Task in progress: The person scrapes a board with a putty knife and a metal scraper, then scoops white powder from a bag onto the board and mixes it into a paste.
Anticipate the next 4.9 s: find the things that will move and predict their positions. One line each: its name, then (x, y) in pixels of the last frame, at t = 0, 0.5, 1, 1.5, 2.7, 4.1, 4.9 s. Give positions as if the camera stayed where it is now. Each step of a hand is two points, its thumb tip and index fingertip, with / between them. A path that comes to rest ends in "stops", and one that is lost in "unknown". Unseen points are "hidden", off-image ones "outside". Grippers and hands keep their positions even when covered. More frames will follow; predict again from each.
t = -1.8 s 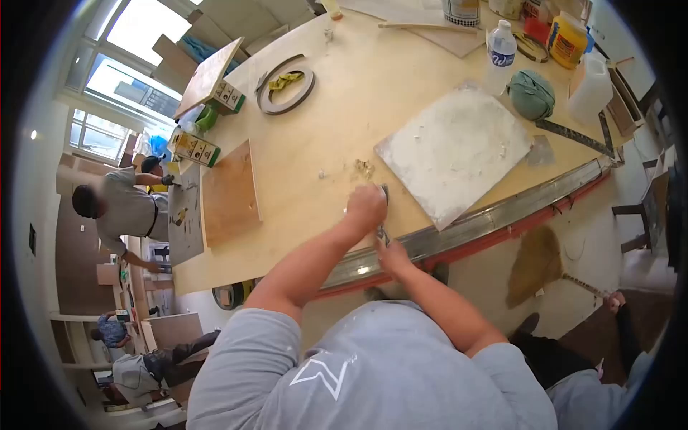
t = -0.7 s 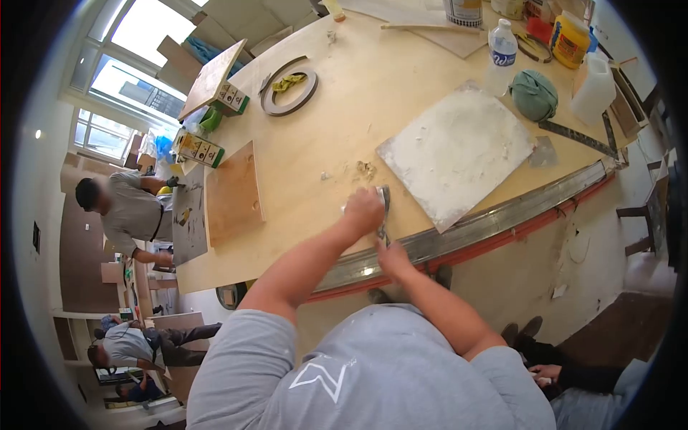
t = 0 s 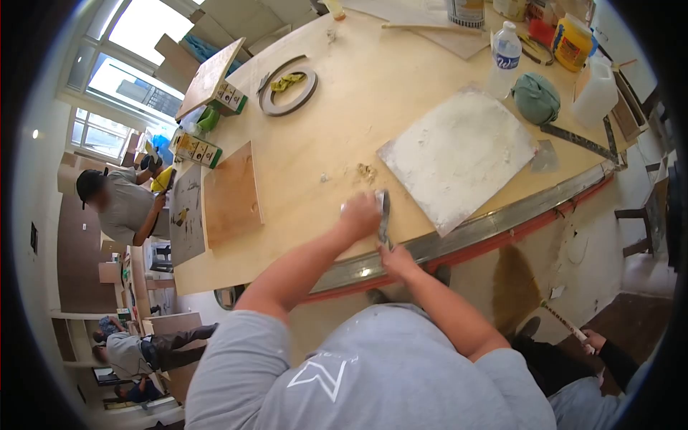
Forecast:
flat metal scraper blade: (346, 207) (348, 203) (332, 238) (338, 223) (359, 220) (367, 199) (327, 245)
left hand: (373, 211)/(372, 206) (346, 212)/(349, 208) (336, 234)/(332, 224) (341, 212)/(337, 206) (359, 227)/(364, 218) (362, 206)/(361, 205) (324, 253)/(326, 249)
right hand: (378, 244)/(384, 257) (382, 242)/(384, 255) (386, 241)/(391, 253) (385, 240)/(390, 254) (386, 240)/(389, 254) (386, 236)/(392, 255) (392, 252)/(404, 236)

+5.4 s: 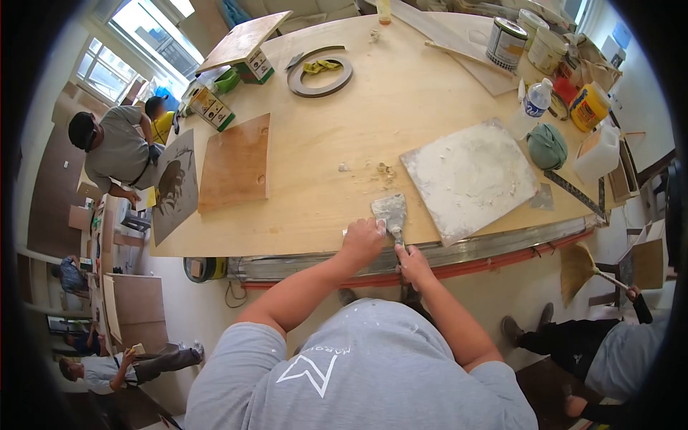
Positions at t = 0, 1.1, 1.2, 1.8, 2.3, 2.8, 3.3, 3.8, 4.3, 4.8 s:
putty knife with handle: (393, 218) (398, 214) (399, 213) (398, 213) (389, 220) (393, 219) (394, 217) (401, 231) (459, 243) (459, 237)
flat metal scraper blade: (378, 226) (375, 217) (372, 218) (338, 223) (354, 228) (355, 215) (385, 211) (363, 170) (391, 205) (409, 241)
left hand: (377, 234)/(381, 223) (401, 232)/(408, 216) (397, 232)/(404, 219) (338, 231)/(345, 220) (379, 236)/(375, 227) (379, 222)/(377, 217) (382, 216)/(381, 211) (360, 177)/(360, 177) (383, 203)/(383, 201) (400, 245)/(404, 242)
right hand: (398, 244)/(399, 255) (399, 247)/(401, 256) (401, 244)/(403, 253) (401, 252)/(413, 233) (388, 245)/(388, 256) (391, 242)/(390, 255) (396, 239)/(395, 254) (413, 255)/(409, 271) (472, 275)/(469, 285) (479, 267)/(475, 278)

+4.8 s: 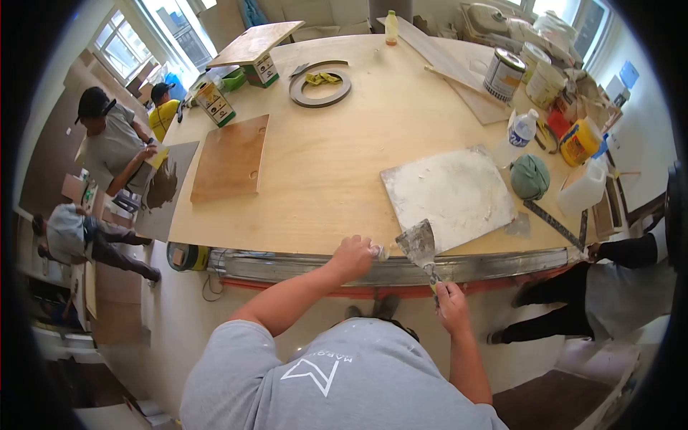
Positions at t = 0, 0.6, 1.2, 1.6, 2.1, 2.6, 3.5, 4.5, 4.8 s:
putty knife with handle: (421, 250) (349, 203) (332, 202) (332, 198) (332, 198) (332, 198) (418, 222) (351, 189) (352, 191)
flat metal scraper blade: (376, 252) (306, 258) (366, 261) (407, 262) (384, 274) (356, 251) (395, 253) (395, 253) (378, 250)
left hand: (368, 254)/(373, 252) (313, 258)/(319, 253) (361, 232)/(365, 228) (385, 261)/(385, 259) (364, 263)/(356, 259) (343, 242)/(327, 234) (405, 234)/(403, 224) (352, 202)/(347, 201) (339, 243)/(314, 238)
right hand: (441, 283)/(437, 293) (359, 216)/(358, 229) (443, 299)/(434, 301) (523, 258)/(528, 253) (518, 208)/(517, 204) (504, 240)/(506, 234) (522, 218)/(530, 215) (522, 237)/(524, 211) (519, 226)/(524, 217)

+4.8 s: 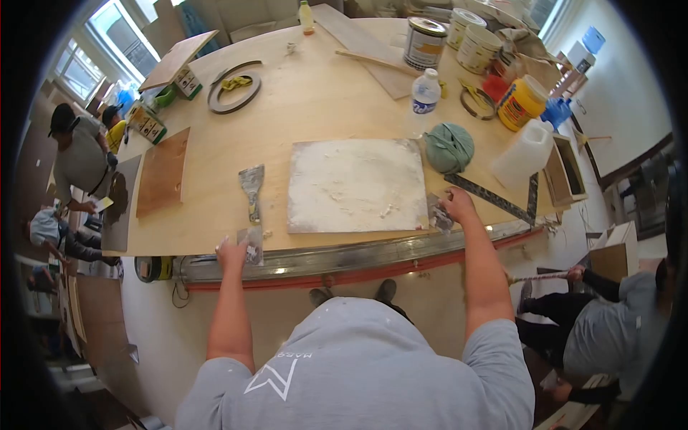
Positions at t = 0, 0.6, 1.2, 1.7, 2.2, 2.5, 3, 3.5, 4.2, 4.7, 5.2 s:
flat metal scraper blade: (252, 246) (274, 261) (409, 241) (437, 238) (406, 235) (357, 225) (294, 241) (329, 215) (310, 197) (317, 194) (314, 190)
flat metal scraper blade: (440, 212) (439, 220) (452, 223) (413, 202) (383, 227) (379, 232) (373, 215) (410, 214) (425, 188) (408, 179) (410, 176)
left hand: (245, 240)/(226, 239) (251, 259)/(253, 253) (371, 237)/(367, 235) (392, 246)/(406, 229) (361, 226)/(370, 208) (326, 196)/(328, 191) (305, 225)/(302, 217) (328, 216)/(341, 213) (296, 200)/(287, 198) (303, 201)/(291, 196) (307, 198)/(295, 195)
right hand: (439, 204)/(447, 192) (453, 221)/(460, 230) (465, 237)/(465, 231) (422, 208)/(415, 212) (390, 241)/(388, 250) (398, 229)/(388, 230) (390, 210)/(383, 208) (425, 208)/(420, 215) (438, 174)/(434, 183) (421, 166)/(421, 176) (421, 164)/(422, 174)

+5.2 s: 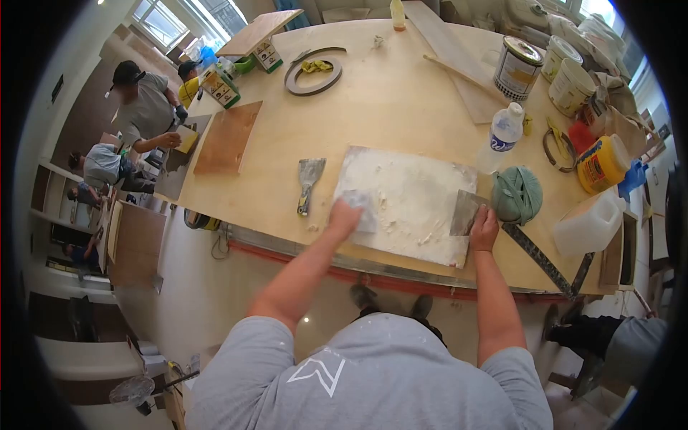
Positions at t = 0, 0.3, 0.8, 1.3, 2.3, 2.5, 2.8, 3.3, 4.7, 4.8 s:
flat metal scraper blade: (360, 211) (363, 213) (341, 209) (374, 217) (375, 187) (370, 179) (367, 166) (407, 163) (345, 228) (374, 238)
left hand: (359, 206)/(348, 200) (359, 209)/(350, 201) (356, 208)/(348, 203) (374, 214)/(360, 208) (374, 185)/(358, 175) (371, 173)/(362, 167) (373, 166)/(369, 163) (408, 162)/(405, 155) (348, 225)/(340, 218) (372, 233)/(359, 223)

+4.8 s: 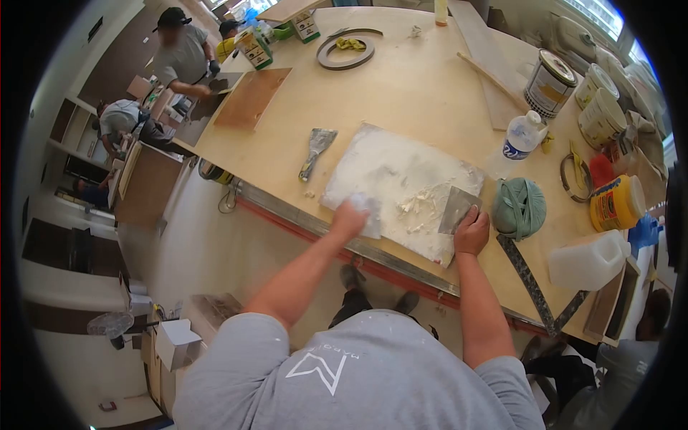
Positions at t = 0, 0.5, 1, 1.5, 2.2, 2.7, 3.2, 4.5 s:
flat metal scraper blade: (365, 216) (353, 214) (389, 224) (379, 216) (383, 214) (403, 200) (374, 190) (356, 176)
flat metal scraper blade: (459, 212) (458, 211) (459, 211) (459, 211) (458, 211) (459, 210) (459, 212) (473, 218)
left hand: (364, 211)/(354, 199) (360, 214)/(347, 208) (389, 220)/(374, 214) (384, 213)/(369, 207) (387, 210)/(372, 205) (402, 195)/(388, 190) (385, 186)/(373, 182) (358, 171)/(354, 165)
right hand: (473, 207)/(474, 217) (473, 207)/(473, 217) (473, 208)/(474, 217) (473, 207)/(475, 215) (473, 207)/(475, 215) (472, 206)/(474, 216) (472, 206)/(474, 217) (487, 214)/(487, 227)

